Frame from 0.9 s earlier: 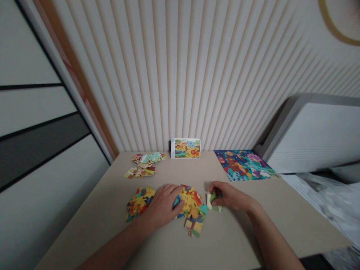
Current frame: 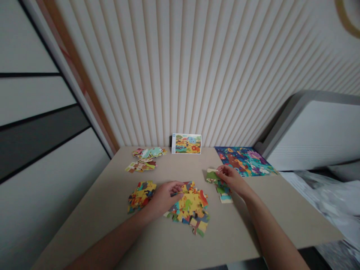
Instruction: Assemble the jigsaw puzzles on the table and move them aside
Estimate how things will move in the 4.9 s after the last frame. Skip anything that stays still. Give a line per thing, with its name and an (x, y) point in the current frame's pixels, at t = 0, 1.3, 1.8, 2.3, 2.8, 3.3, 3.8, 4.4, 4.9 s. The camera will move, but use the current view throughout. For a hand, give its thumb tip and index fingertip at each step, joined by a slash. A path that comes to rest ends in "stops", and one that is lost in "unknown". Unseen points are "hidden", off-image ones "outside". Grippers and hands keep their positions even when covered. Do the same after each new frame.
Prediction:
cream, teal and pink puzzle piece: hidden hidden (171, 203) (176, 191) (187, 185) (190, 168) (182, 169) stops
orange and yellow puzzle pieces: hidden hidden (183, 198) (188, 197) (190, 210) stops
left hand: (183, 193)/(184, 187) (183, 194)/(189, 180) (174, 212)/(169, 202) (177, 194)/(178, 187) (178, 188)/(183, 180) (178, 191)/(184, 189) (184, 200)/(183, 201) (184, 202)/(187, 200) (185, 204)/(191, 200)
right hand: (216, 172)/(218, 173) (190, 216)/(182, 190) (191, 209)/(183, 191) (195, 207)/(192, 192) (195, 188)/(191, 183) (195, 170)/(194, 168) (186, 173)/(185, 170) (205, 178)/(202, 176) (212, 185)/(211, 175)

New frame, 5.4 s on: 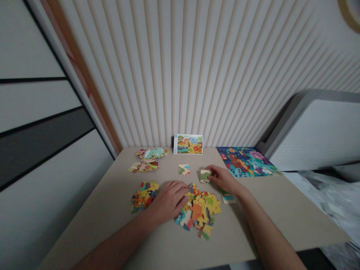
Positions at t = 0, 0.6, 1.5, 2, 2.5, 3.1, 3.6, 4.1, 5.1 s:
cream, teal and pink puzzle piece: (184, 170) (184, 169) (196, 167) (203, 172) stops
green treetop puzzle piece with cream border: (205, 176) (178, 176) (175, 173) (175, 169) stops
white and blue striped puzzle piece: (186, 219) (186, 219) (186, 219) (186, 219) (186, 219) (186, 219) (186, 219) (189, 201) (186, 201)
left hand: (186, 196)/(191, 193) (175, 187)/(180, 185) (175, 187)/(177, 182) (176, 185)/(177, 176) (188, 212)/(192, 191) (176, 182)/(180, 180) (175, 183)/(180, 181) (177, 186)/(182, 185) (187, 198)/(192, 192)
right hand: (208, 178)/(205, 171) (187, 175)/(184, 167) (200, 170)/(197, 167) (208, 179)/(204, 173) (209, 200)/(208, 194) (197, 214)/(187, 193) (197, 201)/(191, 190) (193, 198)/(195, 196) (226, 196)/(225, 186)

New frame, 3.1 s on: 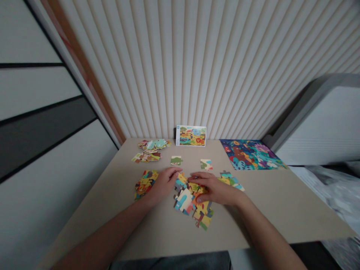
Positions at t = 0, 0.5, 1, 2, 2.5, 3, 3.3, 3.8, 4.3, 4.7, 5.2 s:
orange and yellow puzzle pieces: (197, 200) (197, 200) (197, 200) (197, 200) (197, 200) (210, 184) (213, 184) (241, 223) (240, 225) (240, 233) (240, 233)
white and blue striped puzzle piece: (184, 200) (184, 200) (189, 191) (187, 190) hidden hidden hidden hidden (171, 206) stops
green, yellow and red puzzle piece: hidden hidden hidden hidden hidden hidden (192, 200) (187, 191) (183, 193) (163, 210) (157, 219)
yellow, brown and blue puzzle piece: (202, 220) (202, 220) (202, 220) (202, 220) (202, 220) (202, 220) (202, 220) (202, 220) (202, 220) (200, 219) (224, 193)
left hand: (177, 173)/(182, 171) (177, 173)/(181, 172) (178, 176)/(183, 176) (188, 188)/(193, 182) (185, 197)/(197, 197) (193, 203)/(199, 190) (194, 208)/(196, 189) (189, 199)/(191, 182) (186, 184)/(188, 182) (166, 192)/(168, 191) (155, 203)/(157, 199)
right hand: (197, 204)/(188, 184) (198, 191)/(192, 181) (194, 189)/(196, 186) (227, 188)/(227, 178) (235, 194)/(233, 190) (214, 196)/(211, 184) (217, 194)/(215, 183) (249, 237)/(245, 220) (238, 226)/(232, 211) (202, 226)/(198, 209) (230, 192)/(224, 186)

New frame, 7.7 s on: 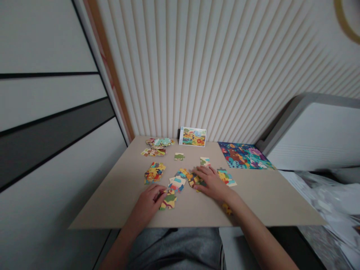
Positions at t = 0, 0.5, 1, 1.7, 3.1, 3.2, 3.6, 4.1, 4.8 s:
mostly green puzzle piece: hidden (200, 179) (200, 178) (199, 179) (200, 175) (200, 175) (205, 172) (201, 175) (203, 177)
right hand: (196, 186)/(193, 171) (207, 187)/(205, 174) (203, 184)/(200, 172) (199, 187)/(197, 176) (201, 181)/(201, 171) (201, 182)/(201, 172) (205, 178)/(206, 168) (202, 181)/(203, 171) (217, 184)/(215, 177)

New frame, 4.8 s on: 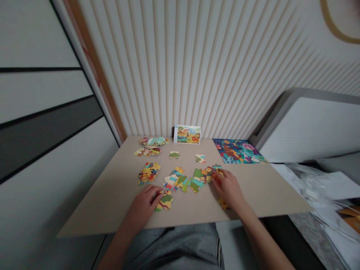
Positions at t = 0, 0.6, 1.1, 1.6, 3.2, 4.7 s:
green, yellow and red puzzle piece: (164, 201) (164, 201) (164, 201) (164, 201) (176, 180) (177, 176)
teal puzzle piece with red stripes: hidden hidden hidden hidden (216, 169) (172, 206)
left hand: (161, 194)/(164, 192) (162, 194)/(164, 192) (162, 194)/(164, 192) (162, 195)/(163, 192) (169, 185)/(172, 179) (176, 201)/(180, 199)
right hand: (212, 181)/(210, 174) (235, 179)/(233, 175) (222, 181)/(220, 172) (228, 184)/(228, 173) (218, 174)/(216, 165) (198, 180)/(195, 166)

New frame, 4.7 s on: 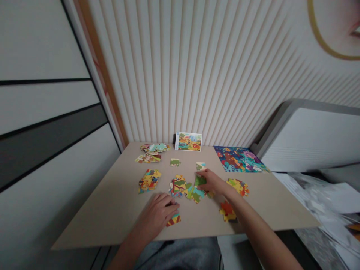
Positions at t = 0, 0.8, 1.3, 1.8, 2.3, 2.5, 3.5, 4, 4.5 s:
cream, teal and pink puzzle piece: (201, 166) (201, 166) (195, 164) stops
mostly green puzzle piece: (200, 180) (215, 168) (217, 169) (215, 169) (208, 164) (209, 165) stops
left hand: (176, 212)/(181, 209) (175, 209)/(180, 209) (175, 209)/(180, 209) (176, 211)/(180, 208) (176, 212)/(181, 208) (176, 213)/(182, 205) (174, 193)/(179, 184) (170, 221)/(177, 216) (167, 222)/(174, 214)
right hand: (199, 189)/(196, 174) (218, 167)/(217, 164) (196, 168)/(195, 167) (217, 174)/(212, 170) (209, 168)/(207, 164) (210, 169)/(208, 164) (214, 191)/(212, 177) (232, 191)/(231, 179) (230, 218)/(226, 208)

